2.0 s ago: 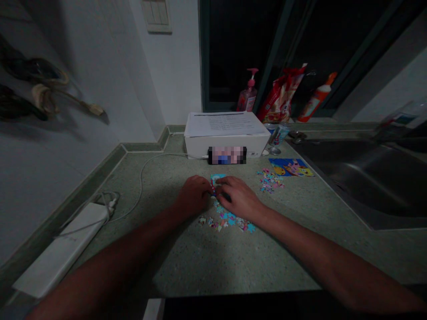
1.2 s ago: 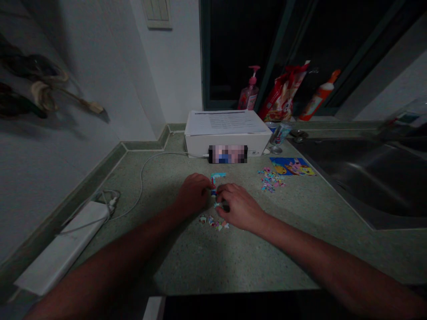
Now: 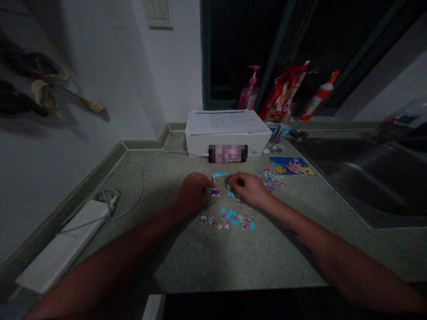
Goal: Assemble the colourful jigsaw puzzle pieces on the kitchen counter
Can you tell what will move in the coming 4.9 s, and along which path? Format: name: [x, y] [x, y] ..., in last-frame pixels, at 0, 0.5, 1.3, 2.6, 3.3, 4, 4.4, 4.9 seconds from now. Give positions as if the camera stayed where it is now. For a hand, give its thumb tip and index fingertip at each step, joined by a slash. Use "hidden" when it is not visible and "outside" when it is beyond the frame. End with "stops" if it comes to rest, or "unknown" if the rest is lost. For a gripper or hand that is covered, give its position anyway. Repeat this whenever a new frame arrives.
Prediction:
blue and white patterned jigsaw piece: [228, 186] [227, 188] [222, 192] [220, 187] [221, 187] [223, 188] [222, 193] [221, 195]
left hand: [201, 190]/[213, 188] [201, 190]/[214, 188] [217, 196]/[220, 190] [217, 189]/[219, 185] [217, 190]/[218, 186] [211, 188]/[217, 187] [206, 193]/[219, 194] [206, 195]/[220, 198]
right hand: [232, 184]/[227, 184] [231, 185]/[225, 187] [224, 190]/[221, 185] [225, 190]/[220, 185] [225, 191]/[220, 184] [227, 190]/[223, 186] [227, 195]/[223, 192] [225, 195]/[221, 194]

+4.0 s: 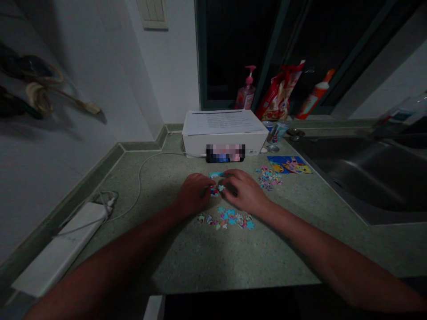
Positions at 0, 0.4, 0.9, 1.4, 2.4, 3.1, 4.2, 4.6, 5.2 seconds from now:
left hand: [208, 188]/[215, 187] [204, 193]/[217, 194] [204, 195]/[217, 198] [204, 195]/[216, 198] [200, 190]/[211, 192] [200, 190]/[211, 192] [199, 190]/[211, 189] stops
right hand: [224, 190]/[221, 186] [224, 195]/[221, 192] [223, 195]/[219, 194] [220, 196]/[215, 194] [241, 181]/[240, 184] [241, 183]/[240, 187] stops

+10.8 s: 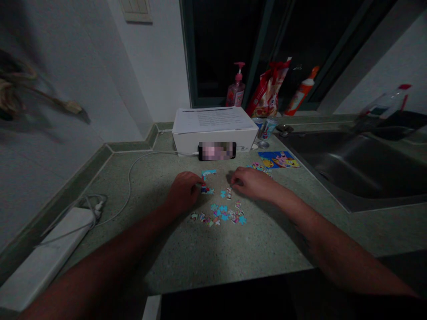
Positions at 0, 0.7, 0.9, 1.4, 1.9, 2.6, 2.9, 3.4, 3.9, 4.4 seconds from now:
right hand: [236, 185]/[233, 186] [245, 212]/[241, 212] [245, 210]/[239, 212] [240, 211]/[234, 215] [243, 199]/[238, 203] [238, 223]/[232, 224] [239, 223]/[231, 224] [237, 218]/[232, 219] [239, 183]/[236, 185] [238, 182]/[237, 185]

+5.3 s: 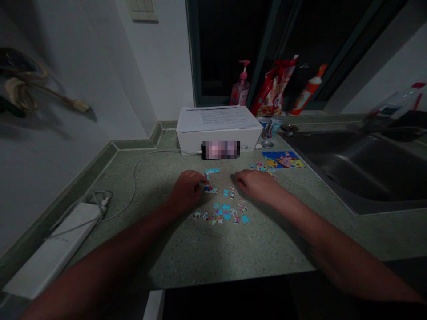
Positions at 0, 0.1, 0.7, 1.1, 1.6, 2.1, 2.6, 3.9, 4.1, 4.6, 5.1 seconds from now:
left hand: [195, 187]/[207, 184] [195, 187]/[207, 184] [195, 187]/[207, 184] [195, 187]/[207, 184] [195, 186]/[207, 184] [195, 187]/[207, 184] [192, 185]/[202, 173] stops

